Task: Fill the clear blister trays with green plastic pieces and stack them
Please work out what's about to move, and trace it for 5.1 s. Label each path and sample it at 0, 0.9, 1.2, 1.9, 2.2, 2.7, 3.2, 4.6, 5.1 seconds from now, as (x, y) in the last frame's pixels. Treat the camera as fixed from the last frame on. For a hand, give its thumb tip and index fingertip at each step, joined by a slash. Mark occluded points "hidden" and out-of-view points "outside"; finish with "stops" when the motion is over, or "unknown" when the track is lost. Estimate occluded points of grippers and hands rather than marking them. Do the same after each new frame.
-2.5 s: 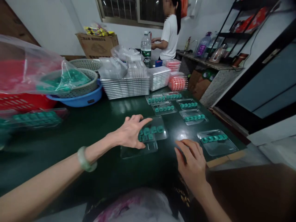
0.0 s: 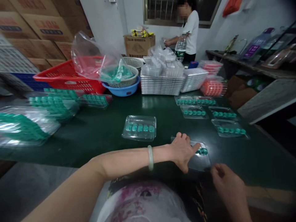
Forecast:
clear blister tray with green pieces: (140, 130) (145, 133) (143, 134) (117, 129) (100, 121) (87, 114) (92, 111) stops
clear blister tray with green pieces: (140, 128) (144, 130) (142, 131) (115, 126) (98, 119) (86, 112) (92, 109) stops
clear blister tray with green pieces: (192, 152) (144, 127) (142, 128) (114, 124) (97, 117) (85, 110) (92, 107) stops
clear blister tray with green pieces: (194, 113) (194, 113) (194, 113) (194, 113) (194, 113) (194, 113) (192, 113) (166, 127) (166, 127)
clear blister tray with green pieces: (230, 130) (230, 130) (230, 130) (230, 130) (230, 130) (230, 130) (230, 130) (204, 139) (204, 162)
left hand: (188, 174)/(201, 145) (137, 142)/(148, 119) (133, 146)/(147, 121) (104, 137)/(120, 117) (85, 129)/(101, 111) (81, 121)/(94, 109) unknown
right hand: (214, 168)/(214, 169) (154, 134)/(156, 129) (151, 136)/(155, 131) (121, 128)/(127, 124) (103, 122)/(111, 119) (104, 119)/(108, 115) (183, 120)/(184, 119) (225, 149)/(221, 146) (229, 174)/(226, 169)

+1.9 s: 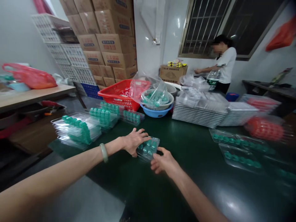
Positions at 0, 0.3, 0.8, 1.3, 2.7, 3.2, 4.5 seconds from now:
clear blister tray with green pieces: (148, 151) (134, 137) (125, 128) (129, 126) stops
clear blister tray with green pieces: (148, 149) (133, 135) (125, 126) (130, 124) stops
clear blister tray with green pieces: (148, 146) (133, 133) (126, 125) (131, 123) stops
clear blister tray with green pieces: (241, 160) (241, 160) (241, 160) (241, 157) (207, 169) stops
clear blister tray with green pieces: (284, 175) (284, 175) (284, 175) (284, 175) outside outside (211, 167)
left hand: (135, 157)/(153, 139) (121, 142)/(136, 128) (120, 134)/(131, 124) unknown
right hand: (154, 153)/(157, 148) (137, 139)/(142, 137) (138, 137)/(141, 133) (228, 165)/(229, 163) outside outside (232, 147)/(229, 143)

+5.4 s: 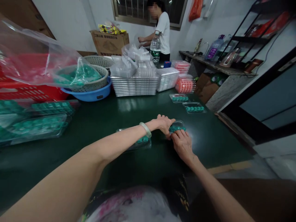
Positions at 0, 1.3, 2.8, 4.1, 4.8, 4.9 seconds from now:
clear blister tray with green pieces: (194, 108) (194, 108) (178, 122) (149, 134) (134, 135) (135, 134)
clear blister tray with green pieces: (175, 129) (132, 139) (133, 136) stops
left hand: (168, 139)/(175, 121) (131, 156)/(134, 129) (150, 135)/(155, 120) (148, 146)/(152, 122) (131, 152)/(140, 131) (130, 152)/(140, 131)
right hand: (173, 136)/(172, 138) (148, 137)/(146, 134) (170, 130)/(170, 132) (168, 135)/(168, 138) (164, 120)/(163, 121) (171, 110)/(170, 109)

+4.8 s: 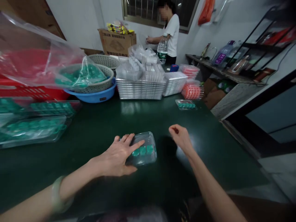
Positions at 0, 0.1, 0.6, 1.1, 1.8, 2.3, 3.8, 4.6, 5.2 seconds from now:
clear blister tray with green pieces: (139, 152) (139, 152) (139, 152) (139, 152) (139, 152) (139, 152) (140, 164) (115, 186) (43, 161)
clear blister tray with green pieces: (139, 150) (139, 150) (139, 150) (139, 150) (139, 150) (139, 150) (140, 161) (115, 183) (42, 159)
clear blister tray with green pieces: (139, 147) (139, 145) (137, 146) (137, 146) (137, 146) (137, 146) (139, 158) (112, 181) (38, 155)
clear blister tray with green pieces: (139, 149) (139, 149) (139, 149) (139, 149) (139, 149) (139, 149) (140, 160) (114, 183) (40, 158)
clear blister tray with green pieces: (186, 105) (186, 105) (184, 114) (184, 134) (186, 150) (188, 149) (140, 155) (114, 178) (37, 153)
left hand: (133, 166)/(145, 141) (132, 165)/(144, 141) (133, 167)/(143, 136) (150, 151)/(152, 125) (187, 168)/(187, 140) (187, 169)/(189, 140) (133, 182)/(141, 145) outside/(114, 162) (19, 184)/(49, 136)
right hand: (170, 129)/(169, 130) (178, 118)/(177, 116) (180, 118)/(179, 119) (181, 142)/(178, 143) (195, 154)/(190, 148) (199, 150)/(196, 143) (158, 154)/(156, 152) (125, 161)/(128, 168) (61, 140)/(65, 140)

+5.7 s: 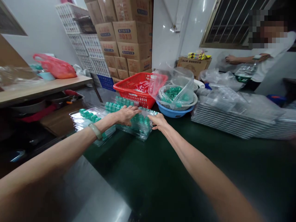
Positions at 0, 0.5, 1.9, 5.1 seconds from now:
left hand: (130, 122)/(142, 111) (130, 122)/(142, 107) (137, 180)/(137, 170) (152, 176)/(153, 170)
right hand: (147, 115)/(150, 117) (155, 115)/(155, 121) (229, 189)/(230, 176) (235, 191)/(227, 182)

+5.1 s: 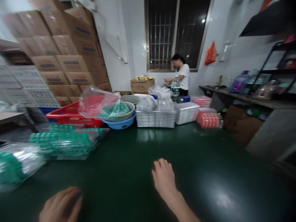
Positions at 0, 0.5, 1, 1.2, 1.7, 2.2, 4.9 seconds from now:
left hand: (83, 195)/(83, 188) (73, 104)/(71, 99) (135, 103)/(135, 97) (154, 107)/(155, 99) (164, 111)/(168, 103) (165, 110)/(169, 105) (167, 114)/(172, 102)

